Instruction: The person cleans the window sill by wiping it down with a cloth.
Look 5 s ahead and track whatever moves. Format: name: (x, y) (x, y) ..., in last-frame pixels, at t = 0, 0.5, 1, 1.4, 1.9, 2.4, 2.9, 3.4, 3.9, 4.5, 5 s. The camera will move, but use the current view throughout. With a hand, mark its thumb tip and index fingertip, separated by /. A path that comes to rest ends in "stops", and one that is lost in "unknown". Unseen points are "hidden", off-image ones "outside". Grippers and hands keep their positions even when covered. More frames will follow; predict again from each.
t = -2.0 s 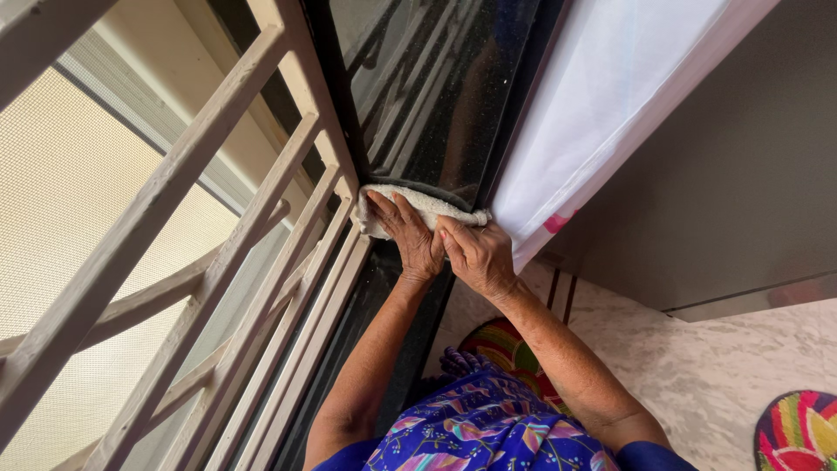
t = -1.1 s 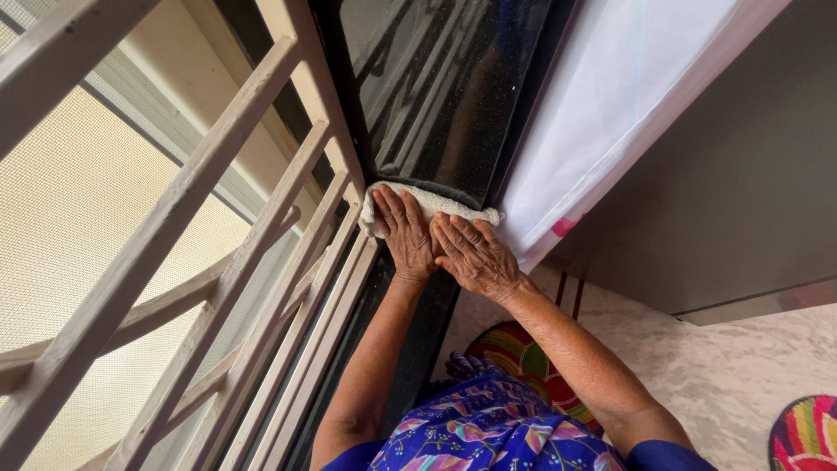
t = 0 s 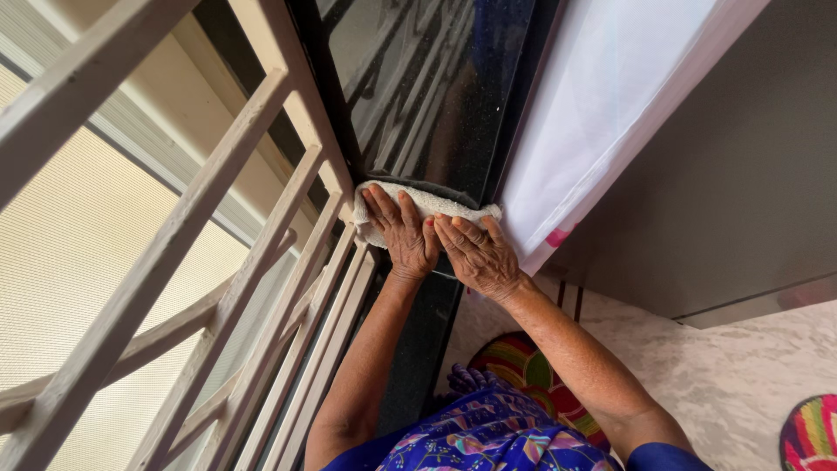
off-white cleaning cloth: (421, 213) (421, 202) (420, 190) (419, 182) (420, 171) (417, 159) (413, 136) (412, 119) (406, 94) (407, 95) (400, 52)
left hand: (428, 217)/(402, 192) (427, 205)/(399, 176) (428, 192)/(397, 159) (427, 184)/(395, 150) (426, 174)/(393, 138) (423, 160)/(389, 120) (425, 138)/(390, 90) (424, 123)/(387, 79) (421, 98)/(387, 48) (425, 112)/(390, 52) (421, 78)/outside
right hand: (446, 240)/(435, 218) (445, 231)/(433, 205) (445, 218)/(436, 189) (444, 212)/(435, 183) (444, 203)/(434, 173) (443, 192)/(431, 159) (444, 174)/(436, 138) (442, 163)/(435, 124) (429, 149)/(429, 99) (429, 138)/(422, 90) (427, 107)/(417, 46)

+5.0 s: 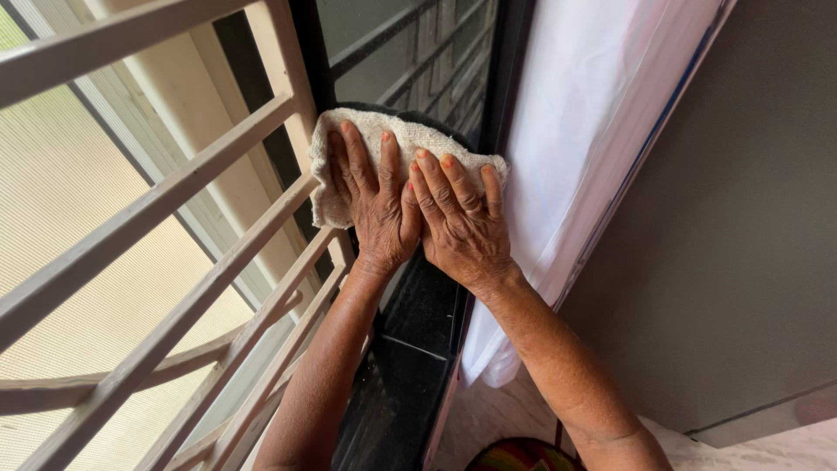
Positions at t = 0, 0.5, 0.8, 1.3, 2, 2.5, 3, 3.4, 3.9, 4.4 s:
off-white cleaning cloth: (400, 166) (396, 133) (396, 115) (393, 93) (392, 36) outside outside outside outside outside
left hand: (414, 184)/(388, 135) (412, 151)/(383, 96) (414, 134)/(383, 74) (411, 112)/(382, 50) (416, 62)/outside (413, 13)/outside outside outside outside outside
right hand: (419, 204)/(412, 163) (421, 177)/(411, 130) (414, 166)/(410, 111) (414, 150)/(410, 93) (409, 105)/(406, 30) (401, 71)/outside (394, 15)/outside outside outside outside

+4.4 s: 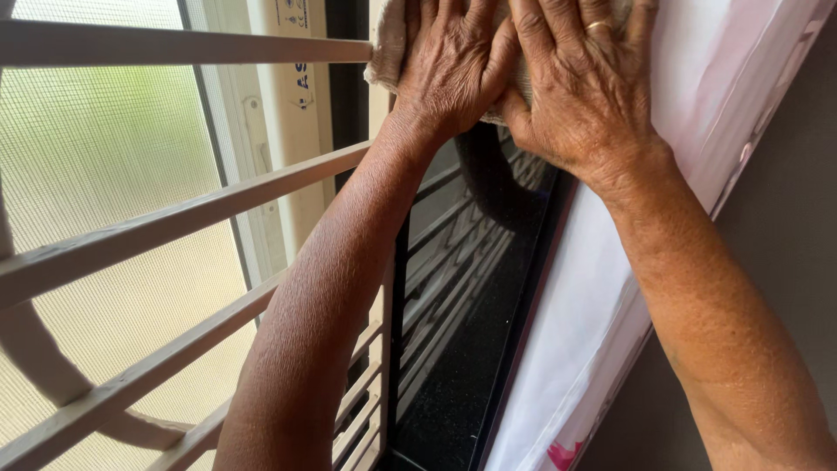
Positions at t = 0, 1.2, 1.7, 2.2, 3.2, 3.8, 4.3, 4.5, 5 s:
off-white cleaning cloth: (504, 33) (494, 120) (490, 148) (483, 178) (472, 216) (466, 239) (464, 257) (461, 266) (456, 287)
left hand: (520, 32)/outside (505, 135)/(482, 74) (502, 162)/(480, 104) (496, 193)/(475, 136) (485, 235)/(466, 183) (481, 260)/(461, 210) (474, 276)/(458, 230) (471, 285)/(454, 240) (466, 302)/(451, 260)
right hand: (481, 95)/outside (478, 182)/(496, 104) (475, 201)/(495, 128) (463, 232)/(488, 165) (460, 272)/(477, 213) (459, 292)/(471, 240) (456, 307)/(467, 258) (454, 312)/(465, 267) (454, 327)/(460, 285)

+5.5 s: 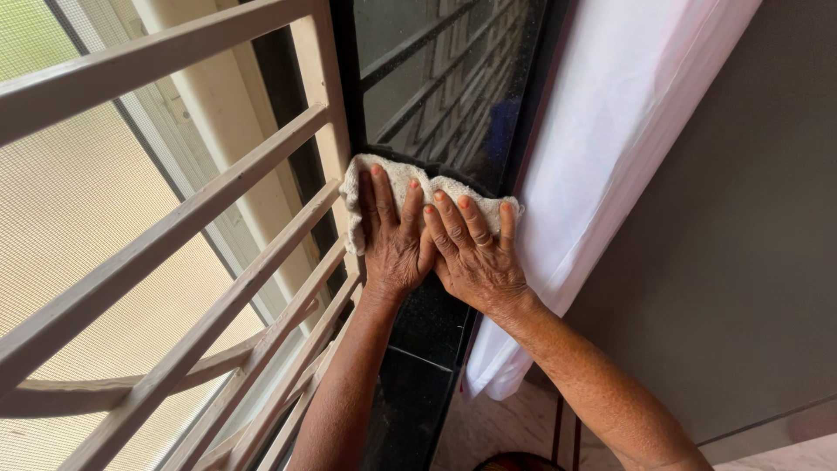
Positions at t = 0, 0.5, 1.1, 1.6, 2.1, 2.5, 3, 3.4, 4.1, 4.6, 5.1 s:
off-white cleaning cloth: (426, 208) (426, 228) (424, 239) (424, 247) (424, 264) (424, 274) (423, 285) (424, 297) (422, 319) (421, 325) (420, 332)
left hand: (437, 221)/(415, 180) (437, 241)/(417, 203) (439, 252)/(417, 216) (439, 262)/(416, 227) (435, 278)/(415, 247) (435, 287)/(415, 257) (432, 297)/(414, 267) (435, 311)/(414, 277) (420, 349)/(419, 304) (438, 369)/(416, 310) (429, 352)/(418, 316)
right hand: (429, 245)/(429, 205) (429, 262)/(428, 226) (428, 271)/(426, 239) (427, 279)/(427, 248) (426, 292)/(428, 269) (427, 300)/(425, 275) (424, 312)/(424, 286) (418, 344)/(423, 301) (451, 330)/(422, 315) (446, 339)/(421, 322) (452, 353)/(424, 337)

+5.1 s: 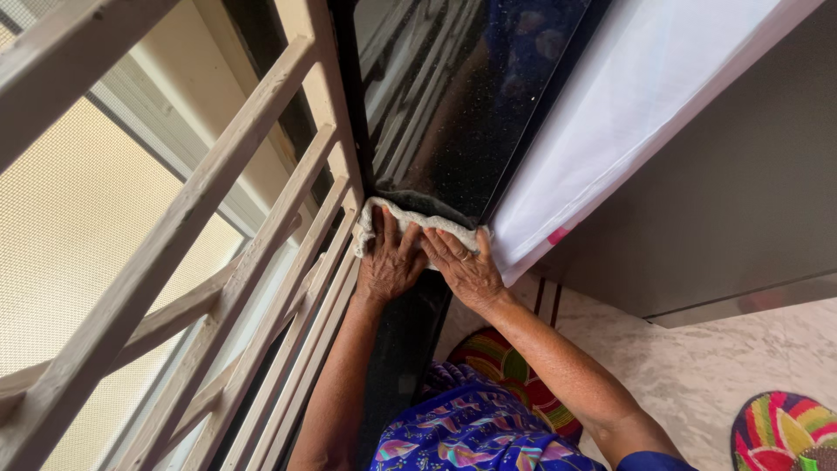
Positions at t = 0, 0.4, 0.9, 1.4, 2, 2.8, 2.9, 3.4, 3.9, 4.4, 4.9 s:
off-white cleaning cloth: (417, 234) (414, 249) (412, 263) (406, 272) (408, 295) (392, 306) (388, 296) (398, 277) (394, 287) (383, 293) (378, 337)
left hand: (428, 254)/(416, 218) (420, 276)/(411, 238) (420, 284)/(409, 251) (414, 285)/(409, 258) (408, 319)/(402, 289) (397, 326)/(394, 297) (400, 317)/(397, 287) (417, 299)/(410, 265) (476, 325)/(464, 306) (451, 325)/(451, 310) (402, 394)/(397, 378)
right hand: (452, 255)/(422, 239) (452, 271)/(430, 257) (441, 292)/(423, 274) (440, 295)/(418, 274) (436, 314)/(414, 295) (427, 321)/(404, 296) (425, 321)/(406, 290) (428, 311)/(418, 289) (391, 295)/(376, 282) (385, 297)/(371, 281) (363, 329)/(365, 286)

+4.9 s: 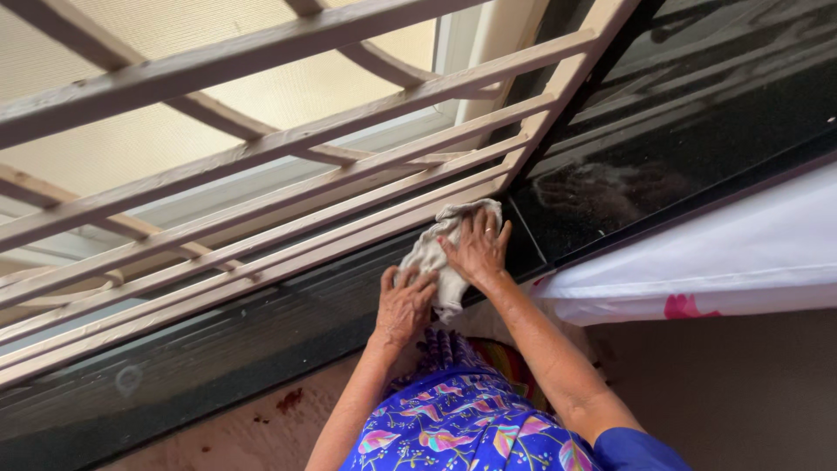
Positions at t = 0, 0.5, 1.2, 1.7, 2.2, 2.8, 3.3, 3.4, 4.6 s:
off-white cleaning cloth: (446, 251) (425, 248) (447, 217) (441, 219) (415, 225) (380, 241) (350, 253) (342, 256) (317, 273)
left hand: (426, 302)/(434, 288) (443, 282)/(429, 249) (454, 247)/(457, 209) (450, 231)/(450, 198) (416, 234)/(417, 204) (381, 252)/(374, 228) (346, 267)/(338, 246) (339, 269)/(330, 243) (306, 279)/(303, 256)
right hand: (440, 237)/(469, 210) (452, 244)/(453, 215) (486, 203)/(482, 185) (470, 213)/(464, 182) (447, 222)/(440, 196) (412, 239)/(403, 211) (392, 250)/(369, 226) (385, 253)/(362, 228) (360, 259)/(336, 248)

